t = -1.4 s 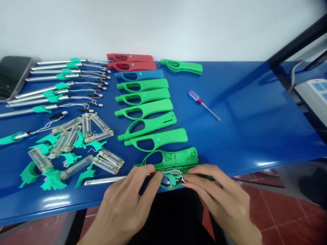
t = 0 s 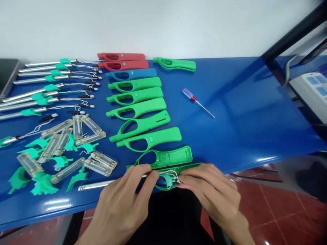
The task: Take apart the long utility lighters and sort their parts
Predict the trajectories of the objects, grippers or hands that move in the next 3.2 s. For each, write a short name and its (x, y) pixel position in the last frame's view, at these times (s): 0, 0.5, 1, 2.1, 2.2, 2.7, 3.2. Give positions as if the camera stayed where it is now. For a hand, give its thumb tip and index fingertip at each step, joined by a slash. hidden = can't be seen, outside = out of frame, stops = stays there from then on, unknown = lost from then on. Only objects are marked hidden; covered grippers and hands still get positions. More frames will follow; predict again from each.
left hand: (138, 179)/(155, 172) (140, 180)/(156, 173) (144, 180)/(157, 174) (162, 188)/(165, 175) (162, 186)/(166, 175) (163, 186)/(164, 178) (159, 194)/(163, 174)

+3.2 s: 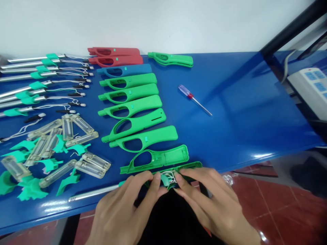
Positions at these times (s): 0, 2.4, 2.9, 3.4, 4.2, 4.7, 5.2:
green lighter casing half: (157, 159) (157, 159) (169, 191) (170, 189) (165, 178) (171, 177) (172, 178)
green lighter body with metal tube: (159, 176) (147, 179) (139, 183) (143, 180) (147, 178) (152, 177) (153, 178)
left hand: (155, 195)/(159, 175) (112, 183)/(121, 177) (110, 203)/(126, 186) unknown
right hand: (182, 186)/(176, 181) (178, 151)/(179, 148) (242, 187)/(211, 178) (210, 197)/(190, 178) (190, 179)/(179, 162) (192, 178)/(183, 160) (194, 180)/(186, 163)

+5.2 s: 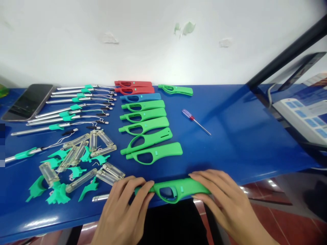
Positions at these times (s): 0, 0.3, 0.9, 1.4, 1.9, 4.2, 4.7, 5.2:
green lighter casing half: (179, 189) (180, 189) (179, 189) (181, 190) (183, 189) (183, 196) (183, 193) (181, 184)
green lighter body with metal tube: (162, 189) (162, 189) (162, 188) (164, 190) (165, 194) (166, 199) (166, 195) (164, 187)
left hand: (144, 193)/(153, 182) (144, 193)/(153, 182) (143, 192)/(154, 181) (146, 196)/(156, 181) (145, 205)/(157, 196) (147, 203)/(159, 177) (143, 202)/(151, 182) (142, 202)/(153, 188)
right hand: (199, 193)/(192, 176) (199, 192)/(192, 176) (198, 191)/(191, 175) (198, 190)/(192, 174) (202, 191)/(197, 183) (201, 197)/(196, 193) (200, 193)/(194, 185) (179, 199)/(177, 173)

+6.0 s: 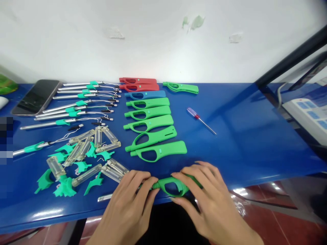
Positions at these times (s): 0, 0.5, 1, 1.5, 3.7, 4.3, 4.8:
green lighter casing half: (180, 185) (188, 190) (228, 157) (215, 149) stops
clear fuel tank: (118, 167) (118, 167) (118, 167) (118, 167) (141, 180) (146, 181) (147, 179)
left hand: (151, 188)/(158, 180) (151, 188)/(158, 182) (153, 191)/(160, 180) (92, 177)/(98, 167) (109, 165)/(106, 168) (115, 168)/(119, 176) (125, 175)/(126, 185)
right hand: (174, 194)/(171, 174) (175, 194)/(168, 180) (223, 165)/(221, 155) (208, 163)/(203, 158) (142, 185)/(140, 180) (135, 186)/(141, 184) (147, 176)/(145, 176)

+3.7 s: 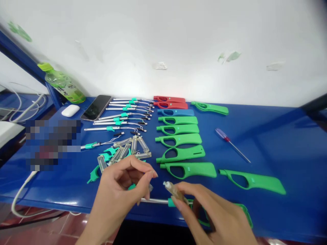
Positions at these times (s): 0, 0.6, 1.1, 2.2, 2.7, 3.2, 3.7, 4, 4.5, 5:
green lighter body with metal tube: (193, 205) (193, 205) (193, 205) (193, 205) (193, 205) (199, 204) stops
clear fuel tank: (175, 193) (180, 195) (183, 194) (180, 192) (179, 195) (275, 224) (246, 223) (243, 218) (235, 214) (239, 243)
left hand: (153, 172)/(151, 174) (160, 176)/(161, 184) (168, 185)/(165, 194) (170, 189)/(155, 208) (171, 189)/(157, 208) unknown
right hand: (179, 198)/(175, 193) (174, 198)/(175, 197) (183, 190)/(182, 190) (190, 191)/(167, 181) (186, 193)/(169, 183) (245, 211)/(267, 228) (239, 213)/(239, 225) (233, 205)/(231, 216) (226, 202)/(225, 211) (236, 216)/(231, 227)

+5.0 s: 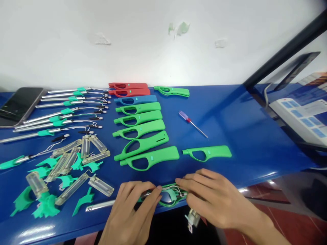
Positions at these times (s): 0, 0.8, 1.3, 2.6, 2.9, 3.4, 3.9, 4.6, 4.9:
clear fuel tank: (195, 216) (198, 202) (194, 219) (196, 202) (195, 203) (201, 195) (210, 192) (194, 185) (193, 186)
left hand: (150, 196)/(162, 189) (151, 196)/(162, 189) (150, 197)/(161, 189) (143, 200)/(162, 193) (142, 202)/(163, 192) (146, 200)/(161, 195) (162, 188)/(175, 178) (163, 190)/(176, 184) (165, 191)/(177, 184)
right hand: (191, 194)/(190, 203) (187, 188)/(189, 196) (188, 200)/(190, 204) (182, 185)/(186, 200) (181, 185)/(184, 201) (178, 183)/(191, 199) (188, 191)/(200, 193) (197, 186)/(190, 186) (196, 187)/(189, 187)

